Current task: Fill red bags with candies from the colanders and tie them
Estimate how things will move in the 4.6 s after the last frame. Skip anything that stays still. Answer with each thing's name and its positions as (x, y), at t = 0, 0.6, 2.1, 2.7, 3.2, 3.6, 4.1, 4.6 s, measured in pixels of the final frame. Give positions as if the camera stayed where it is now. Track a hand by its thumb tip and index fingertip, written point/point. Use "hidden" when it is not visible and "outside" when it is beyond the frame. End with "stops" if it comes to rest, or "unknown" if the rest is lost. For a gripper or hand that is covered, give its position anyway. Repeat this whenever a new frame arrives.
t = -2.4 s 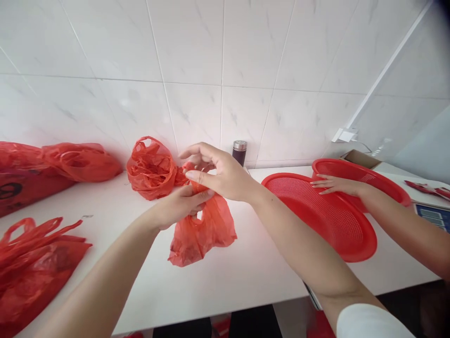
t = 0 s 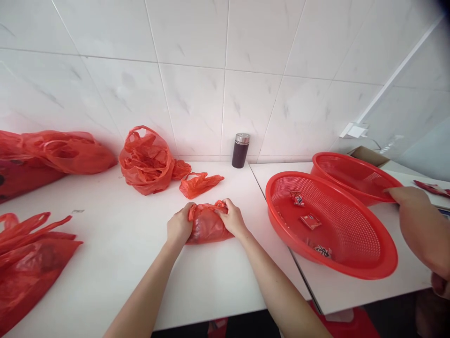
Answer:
red plastic bag with candies: (209, 223) (209, 223) (210, 231) (211, 233) (209, 229) (214, 229) (119, 244) (45, 283)
left hand: (188, 216)/(195, 207) (189, 213)/(195, 208) (202, 212)/(198, 212) (199, 211)/(202, 223) (186, 216)/(192, 223) (205, 214)/(204, 208) (133, 212)/(131, 216) (27, 278)/outside
right hand: (217, 209)/(219, 208) (219, 210)/(220, 208) (218, 210)/(224, 213) (225, 201)/(235, 209) (234, 195)/(241, 206) (230, 197)/(235, 207) (228, 200)/(232, 202) (223, 206)/(227, 207)

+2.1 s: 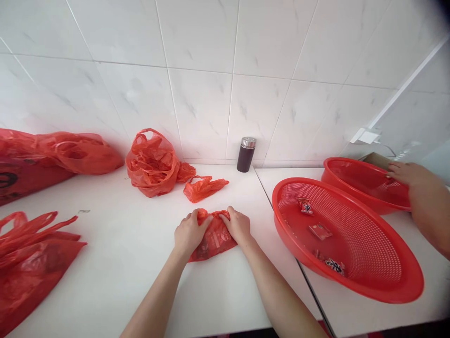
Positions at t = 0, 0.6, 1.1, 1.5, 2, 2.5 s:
red plastic bag with candies: (213, 238) (214, 240) (212, 235) (218, 236) (121, 248) (47, 284)
left hand: (206, 218)/(201, 216) (202, 216)/(205, 229) (189, 221)/(195, 228) (209, 220)/(208, 213) (136, 216)/(135, 219) (30, 279)/outside
right hand: (222, 215)/(227, 219) (230, 207)/(240, 215) (239, 200)/(246, 212) (235, 203)/(240, 214) (232, 206)/(236, 208) (227, 212)/(231, 213)

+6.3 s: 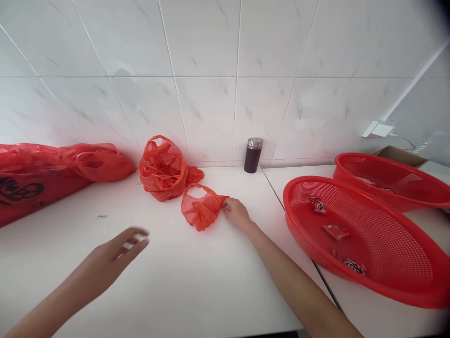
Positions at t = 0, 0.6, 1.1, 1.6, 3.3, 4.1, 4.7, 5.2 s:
red plastic bag: (202, 208) (222, 243) (203, 254) (207, 243) hidden (251, 279) (243, 270) (242, 271)
long red packet with gold lettering: hidden (306, 231) hidden hidden (280, 211) (261, 248) (242, 260) (242, 260)
pair of red candy packets: (345, 249) (345, 249) (345, 249) (345, 249) (345, 249) (345, 249) (345, 249) (316, 237)
left hand: (161, 233)/(158, 223) (207, 215)/(204, 224) (184, 226)/(186, 233) (179, 237)/(170, 227) unknown
right hand: (227, 208)/(223, 208) (230, 241)/(234, 215) (225, 245)/(217, 246) (246, 257)/(235, 250) (283, 211)/(279, 197) (258, 224)/(253, 222) (318, 248)/(307, 228) (305, 250)/(305, 237)

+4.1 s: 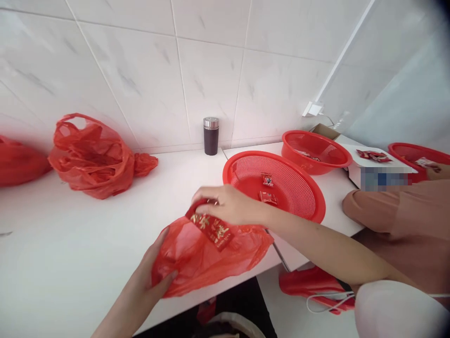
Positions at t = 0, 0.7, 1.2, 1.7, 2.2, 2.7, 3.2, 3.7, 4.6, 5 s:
red plastic bag: (210, 255) (203, 250) (203, 251) (203, 252) (208, 254) (205, 254) (204, 256) (203, 248) (186, 224) (177, 214)
long red packet with gold lettering: (211, 227) (195, 242) (195, 242) (195, 242) (195, 242) (195, 242) (195, 242) (191, 239) (175, 229) (170, 211)
pair of red candy packets: (268, 199) (268, 199) (259, 206) (235, 189) (217, 244) (217, 244) (217, 244) (205, 249) (203, 229) hidden
left hand: (173, 265)/(165, 229) (158, 257)/(149, 234) unknown
right hand: (201, 206)/(196, 205) (265, 214)/(258, 200) (254, 219)/(255, 208) (227, 205)/(224, 192) (224, 201)/(218, 190) (262, 191)/(260, 188) (224, 249)/(208, 249) (262, 263)/(261, 260) (247, 177)/(244, 176) (235, 148)/(236, 149)

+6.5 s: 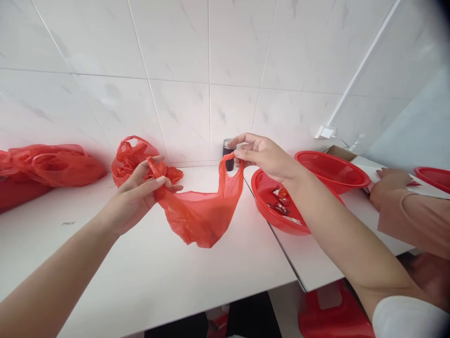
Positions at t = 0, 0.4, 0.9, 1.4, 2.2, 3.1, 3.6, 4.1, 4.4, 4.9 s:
red plastic bag: (200, 214) (194, 243) (190, 236) (195, 236) (199, 236) (206, 225) (206, 226) (207, 230) (200, 232) (185, 230)
left hand: (163, 175)/(167, 160) (218, 197)/(220, 205) (200, 189)/(199, 210) (207, 212)/(211, 218) (177, 219)/(182, 220) (192, 212)/(191, 217) (193, 211)/(192, 215) (200, 209)/(202, 207) (192, 211)/(192, 215) (168, 212)/(169, 220)
right hand: (236, 151)/(231, 145) (186, 173)/(180, 168) (209, 202)/(207, 198) (214, 196)/(206, 199) (229, 204)/(231, 212) (216, 211)/(222, 212) (216, 211)/(221, 212) (215, 208)/(221, 213) (213, 209)/(222, 212) (219, 203)/(230, 212)

